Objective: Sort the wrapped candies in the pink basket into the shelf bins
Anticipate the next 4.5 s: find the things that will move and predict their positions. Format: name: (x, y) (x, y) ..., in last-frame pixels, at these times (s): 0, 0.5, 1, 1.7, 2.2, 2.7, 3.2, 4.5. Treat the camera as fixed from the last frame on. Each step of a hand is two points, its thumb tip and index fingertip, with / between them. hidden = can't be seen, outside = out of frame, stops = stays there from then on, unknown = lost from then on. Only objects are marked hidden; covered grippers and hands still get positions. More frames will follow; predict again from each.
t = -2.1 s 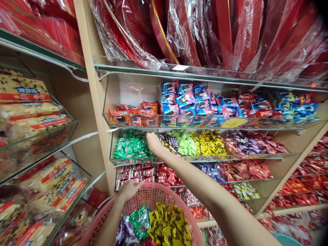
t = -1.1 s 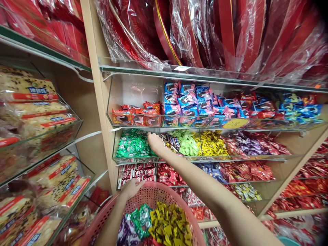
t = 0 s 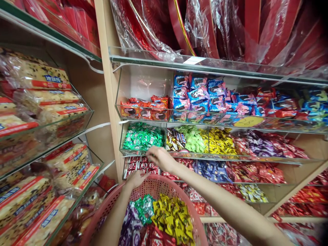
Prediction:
right hand: (149, 156)/(146, 158) (151, 174)/(148, 173) (150, 143)/(150, 141) (154, 134)/(152, 135) (156, 184)/(155, 183) (178, 202)/(175, 201) (173, 211)/(168, 212) (160, 141)/(159, 143)

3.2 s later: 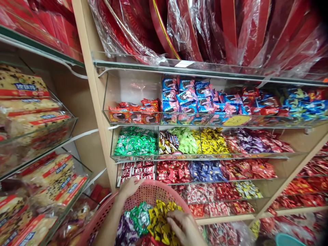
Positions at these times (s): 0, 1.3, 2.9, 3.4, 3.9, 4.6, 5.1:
pink plastic basket: (142, 219) (141, 224) (142, 231) (141, 229) (141, 228) (142, 232) (142, 231)
right hand: (168, 219)/(164, 220) (152, 146)/(152, 147) (147, 201)/(147, 203) (147, 149)/(148, 149) (147, 148)/(147, 150) (142, 167)/(144, 169) (146, 196)/(143, 196)

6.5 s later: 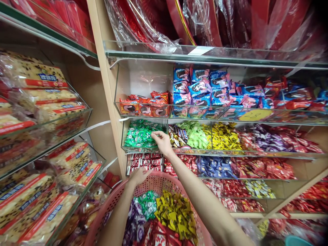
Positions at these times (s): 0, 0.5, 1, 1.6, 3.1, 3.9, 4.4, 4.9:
green wrapped candy: hidden (148, 162) (151, 184) hidden hidden hidden hidden hidden
right hand: (152, 134)/(151, 134) (147, 157)/(147, 159) (145, 170)/(147, 170) (146, 140)/(145, 138) (151, 147)/(149, 149) (156, 133)/(156, 135) (156, 165)/(154, 167) (154, 188)/(151, 185)

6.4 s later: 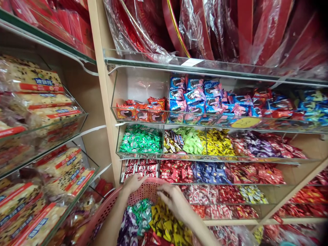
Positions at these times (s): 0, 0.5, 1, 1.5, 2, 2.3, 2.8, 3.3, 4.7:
pink plastic basket: (143, 217) (145, 210) (145, 208) (145, 208) (145, 212) (146, 212) (143, 216) stops
green wrapped candy: hidden hidden hidden hidden (148, 173) (151, 196) hidden hidden hidden
right hand: (159, 192)/(154, 193) (153, 148)/(149, 150) (148, 151)/(150, 149) (153, 142)/(151, 143) (151, 167)/(153, 173) (153, 192)/(154, 194) (150, 139)/(150, 140) (152, 134)/(151, 137) (139, 145)/(132, 143)

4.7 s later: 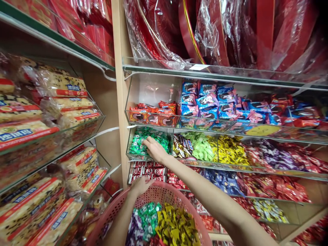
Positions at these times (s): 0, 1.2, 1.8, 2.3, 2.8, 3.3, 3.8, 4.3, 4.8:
right hand: (149, 147)/(142, 145) (146, 146)/(145, 146) (156, 171)/(156, 173) (159, 183)/(156, 182) (158, 145)/(153, 143) (159, 146)/(155, 147) (159, 142)/(156, 143) (161, 143)/(159, 143) (156, 196)/(154, 196)

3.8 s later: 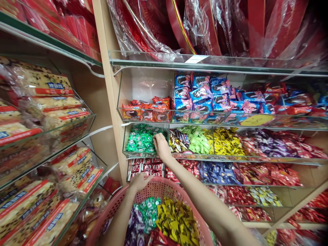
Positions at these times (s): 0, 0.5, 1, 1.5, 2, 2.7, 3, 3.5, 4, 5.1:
pink plastic basket: (150, 217) (150, 217) (150, 216) (150, 213) (150, 214) (152, 208) (152, 209) (151, 207) stops
green wrapped candy: hidden hidden hidden hidden hidden (158, 161) (158, 191) hidden hidden hidden
right hand: (155, 139)/(151, 139) (156, 139)/(155, 140) (154, 191)/(152, 191) (155, 141)/(150, 136) (155, 140)/(150, 138) (163, 161)/(162, 161) (163, 191)/(159, 193) (150, 150)/(147, 150) (145, 137)/(147, 140) (155, 133)/(154, 137)

